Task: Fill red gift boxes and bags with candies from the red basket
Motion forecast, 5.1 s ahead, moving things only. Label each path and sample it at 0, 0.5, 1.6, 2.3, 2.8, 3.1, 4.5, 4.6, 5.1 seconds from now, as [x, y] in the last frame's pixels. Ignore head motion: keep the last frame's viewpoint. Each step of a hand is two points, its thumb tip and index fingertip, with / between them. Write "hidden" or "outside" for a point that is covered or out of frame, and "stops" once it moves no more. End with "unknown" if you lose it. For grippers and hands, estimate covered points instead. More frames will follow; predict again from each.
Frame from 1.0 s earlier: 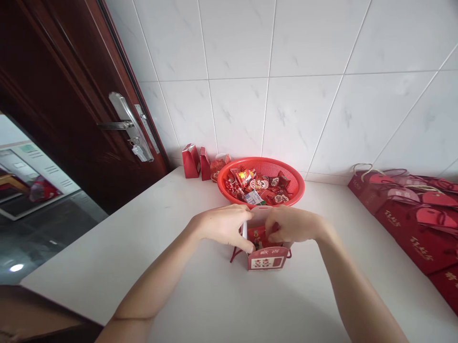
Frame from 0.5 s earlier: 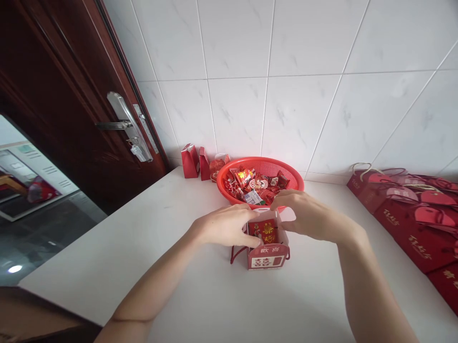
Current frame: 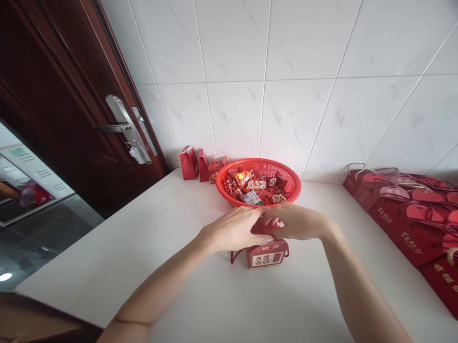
red gift box with white label: [266, 248] [264, 249] [264, 249] [263, 249] [262, 248] [263, 250] [274, 251] [279, 249] [280, 253]
left hand: [270, 239]/[272, 229] [261, 241]/[260, 247] [270, 224]/[264, 216] [261, 236]/[263, 227] [262, 237]/[261, 225] [262, 235]/[264, 224] [311, 211]/[307, 191] [309, 210]/[308, 194] [298, 214]/[300, 203]
right hand: [272, 232]/[268, 235] [281, 227]/[279, 227] [278, 243]/[280, 243] [269, 238]/[283, 235] [271, 240]/[283, 235] [270, 241]/[283, 235] [272, 208]/[282, 194] [280, 212]/[286, 194] [283, 220]/[287, 203]

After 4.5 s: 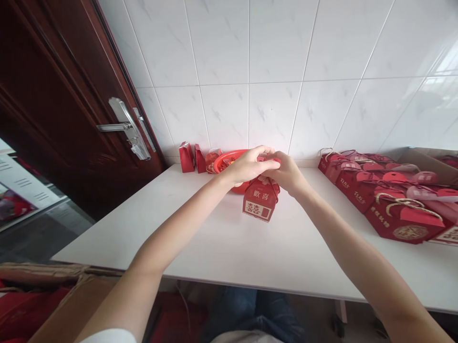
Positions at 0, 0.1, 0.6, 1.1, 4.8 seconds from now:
red gift box with white label: [260, 198] [263, 199] [265, 204] [270, 210] hidden
left hand: [280, 166]/[279, 158] [279, 167]/[280, 160] [275, 175]/[276, 168] [274, 208]/[266, 188] unknown
right hand: [257, 171]/[263, 162] [263, 175]/[267, 164] [266, 181]/[268, 171] [269, 186]/[270, 181] unknown

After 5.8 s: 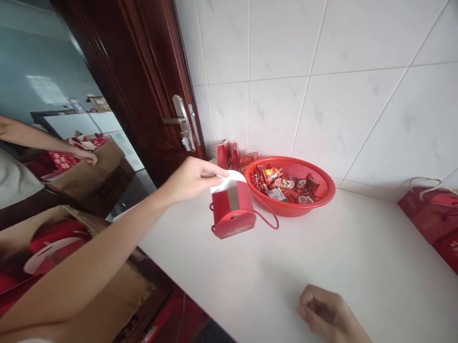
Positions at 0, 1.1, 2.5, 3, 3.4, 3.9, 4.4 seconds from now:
red gift box with gold emblem: [233, 208] [276, 249] [268, 235] stops
red and yellow candy packet: [271, 174] [271, 174] [271, 174] [274, 172] [280, 164] [289, 168] [293, 175]
left hand: [225, 180]/[229, 176] [259, 214]/[279, 219] [280, 217]/[280, 203] [270, 170]/[267, 170] [281, 167]/[279, 165] [291, 169]/[292, 164] [293, 176]/[295, 171]
right hand: [299, 300]/[310, 323] [299, 239]/[301, 242] [306, 221]/[306, 229] [295, 229]/[301, 239] [294, 227]/[301, 238] [308, 178]/[312, 179] [304, 165]/[303, 172]

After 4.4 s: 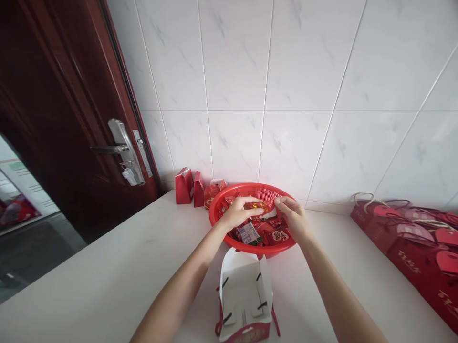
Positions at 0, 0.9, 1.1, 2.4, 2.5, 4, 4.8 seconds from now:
red and yellow candy packet: [265, 209] [262, 210] [261, 211] [281, 203] [281, 203] [285, 205] [293, 203]
left hand: [265, 210]/[266, 202] [266, 208]/[264, 204] [267, 207]/[264, 208] [244, 197]/[245, 198] [243, 205]/[241, 204] [266, 209]/[269, 207] [256, 215]/[256, 206]
right hand: [275, 199]/[274, 204] [269, 207]/[272, 207] [267, 209]/[272, 212] [279, 195]/[280, 198] [280, 195]/[280, 197] [275, 198]/[276, 197] [284, 195]/[288, 195]

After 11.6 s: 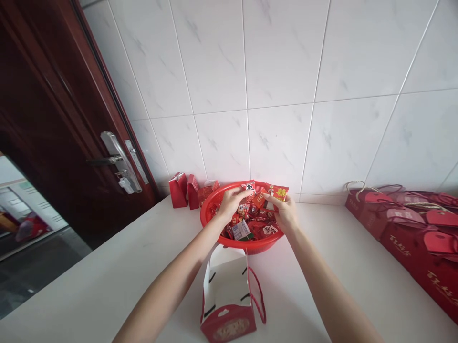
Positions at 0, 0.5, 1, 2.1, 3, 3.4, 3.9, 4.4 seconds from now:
red gift box with gold emblem: [228, 297] [228, 297] [228, 297] [228, 297] [228, 297] [228, 297] [227, 314] [228, 309]
red and yellow candy packet: [276, 196] [272, 197] [251, 200] [222, 268] [214, 295] hidden hidden hidden
bunch of red wrapped candies: [248, 189] [250, 196] [233, 204] [188, 321] [212, 255] [217, 277] [229, 288] [229, 294]
left hand: [255, 190]/[252, 195] [264, 203]/[261, 197] [248, 210]/[247, 205] outside/[174, 333] [219, 275]/[220, 264] [221, 298]/[218, 277] [209, 312]/[225, 303] [213, 312]/[215, 310]
right hand: [263, 193]/[268, 191] [261, 193]/[264, 191] [242, 203]/[247, 199] [235, 267]/[227, 264] [213, 250]/[215, 249] [224, 273]/[214, 249] [239, 289]/[229, 285] [250, 281]/[228, 265]

